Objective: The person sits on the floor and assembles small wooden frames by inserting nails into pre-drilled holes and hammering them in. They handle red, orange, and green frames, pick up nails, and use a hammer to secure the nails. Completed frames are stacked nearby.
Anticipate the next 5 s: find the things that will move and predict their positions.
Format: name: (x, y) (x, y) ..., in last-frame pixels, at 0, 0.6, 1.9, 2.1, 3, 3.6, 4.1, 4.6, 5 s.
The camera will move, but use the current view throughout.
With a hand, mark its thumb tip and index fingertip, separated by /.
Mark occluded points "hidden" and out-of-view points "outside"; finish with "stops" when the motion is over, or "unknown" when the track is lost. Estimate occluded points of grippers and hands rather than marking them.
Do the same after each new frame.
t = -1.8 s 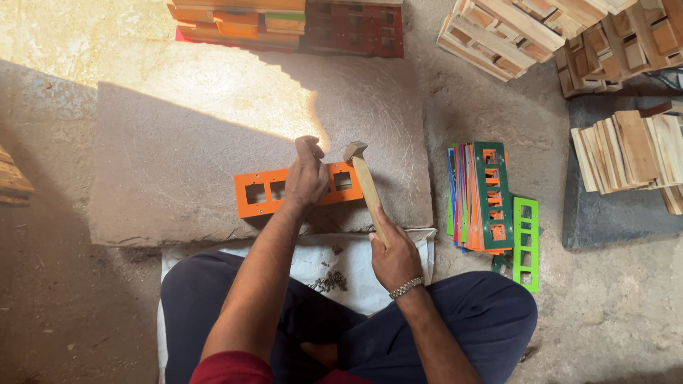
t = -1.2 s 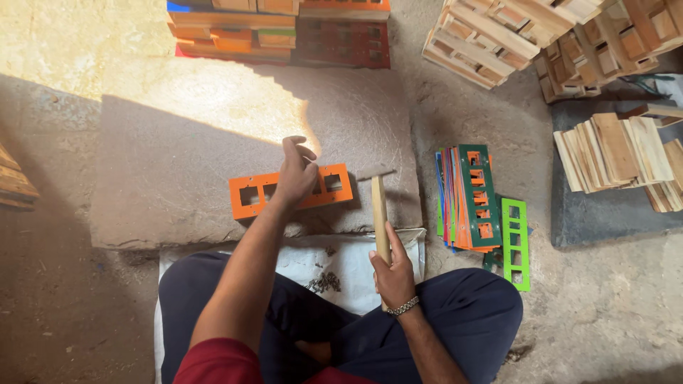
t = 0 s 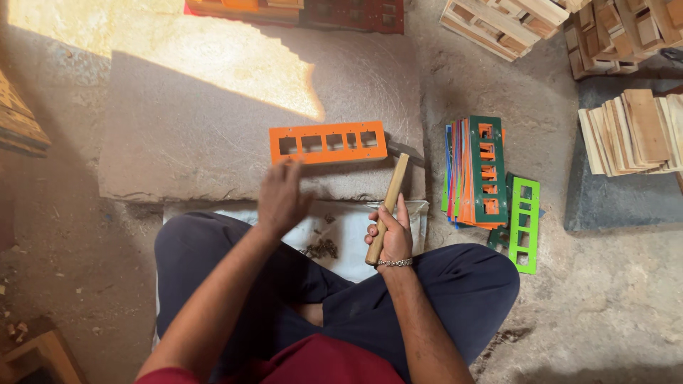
hammer with wooden handle: (394, 190) (404, 192) (393, 153) (399, 196) (398, 182) (385, 189) (389, 189) (389, 193) (391, 195)
wooden box with orange faceplate: (328, 143) (332, 144) (335, 145) (333, 146) (300, 136) stops
left hand: (316, 196)/(302, 157) (290, 170)/(292, 150) (295, 168)/(269, 125) (302, 166)/(269, 126) (296, 166)/(282, 149) (331, 245)/(333, 242) (320, 199)/(320, 194) (254, 128)/(257, 125) (266, 129)/(265, 130)
right hand: (384, 208)/(397, 192) (389, 212)/(407, 196) (368, 226)/(392, 202) (359, 229)/(358, 214) (380, 210)/(406, 185) (373, 215)/(393, 190) (379, 210)/(392, 190) (377, 215)/(392, 193) (377, 223)/(399, 198)

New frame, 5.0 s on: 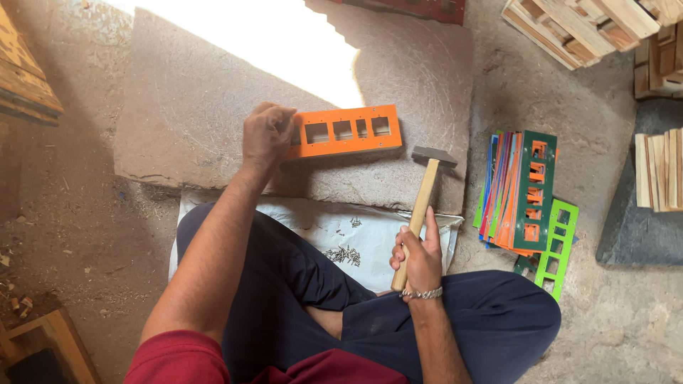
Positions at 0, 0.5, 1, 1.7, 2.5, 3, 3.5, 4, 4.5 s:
hammer with wooden handle: (422, 203) (368, 182) (343, 155) (336, 145) (335, 149) (553, 131) (372, 105) (409, 161) (439, 129)
wooden box with orange faceplate: (338, 131) (343, 132) (342, 133) (344, 133) (343, 132) (340, 131) (336, 133) (340, 132) (348, 117)
left hand: (295, 114)/(294, 115) (305, 117)/(303, 118) (301, 116)/(292, 97) (299, 117)/(279, 98) (299, 117)/(278, 95) (284, 116)/(269, 89) (282, 116)/(271, 93) (295, 115)/(281, 93) (350, 145)/(347, 94)
right hand: (404, 231)/(428, 206) (364, 238)/(382, 202) (347, 209)/(357, 171) (346, 203)/(352, 166) (345, 204)/(350, 166) (454, 185)/(519, 158) (345, 181)/(354, 149) (397, 202)/(427, 167) (424, 166)/(441, 135)

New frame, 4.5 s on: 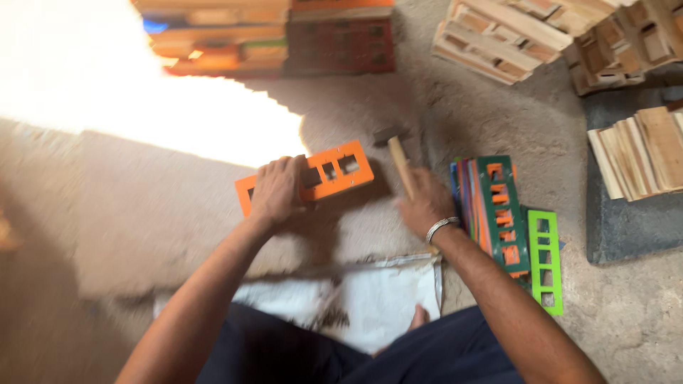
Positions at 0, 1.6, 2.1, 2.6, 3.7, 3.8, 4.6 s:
hammer with wooden handle: (401, 165) (386, 169) (374, 171) (381, 170) (380, 265) (380, 268) (366, 232)
wooden box with orange faceplate: (307, 178) (348, 24) stops
left hand: (317, 202)/(303, 155) outside unknown
right hand: (396, 204)/(405, 171) (368, 216)/(376, 185) (359, 203)/(362, 183) (367, 218)/(371, 188) (371, 262)/(369, 251) (365, 270)/(368, 253) (359, 258)/(373, 214)

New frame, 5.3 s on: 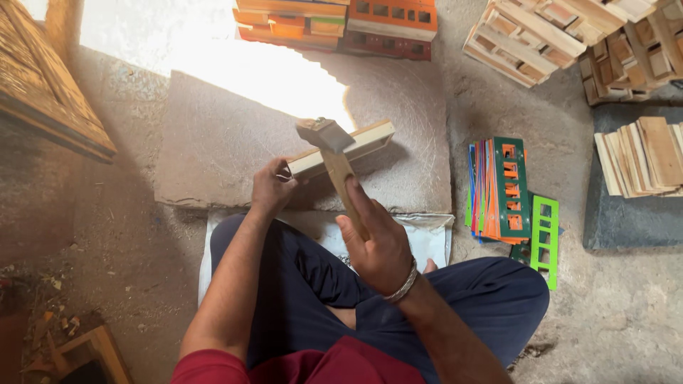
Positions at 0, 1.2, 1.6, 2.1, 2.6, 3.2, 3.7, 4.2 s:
hammer with wooden handle: (343, 179) (414, 205) stops
plain wooden box frame: (339, 151) (322, 157) (317, 155) (330, 161) (332, 168) (318, 168) (317, 161) (321, 153)
dark green faceplate: (512, 187) (512, 187) (507, 177) (436, 136) (329, 155) (316, 155) (316, 148) (320, 141)
left hand: (307, 176)/(297, 159) (288, 178)/(276, 161) (281, 177)/(285, 172) (274, 165)/(269, 151) (274, 165)/(274, 162) (283, 192)/(250, 147) (274, 185)/(267, 143) (279, 176)/(263, 151)
right hand: (344, 227)/(359, 187) (430, 195)/(441, 183) (481, 210)/(503, 218) (444, 188)/(457, 179) (363, 177)/(378, 149) (363, 191)/(367, 135) (372, 174)/(354, 125) (363, 175)/(387, 122)

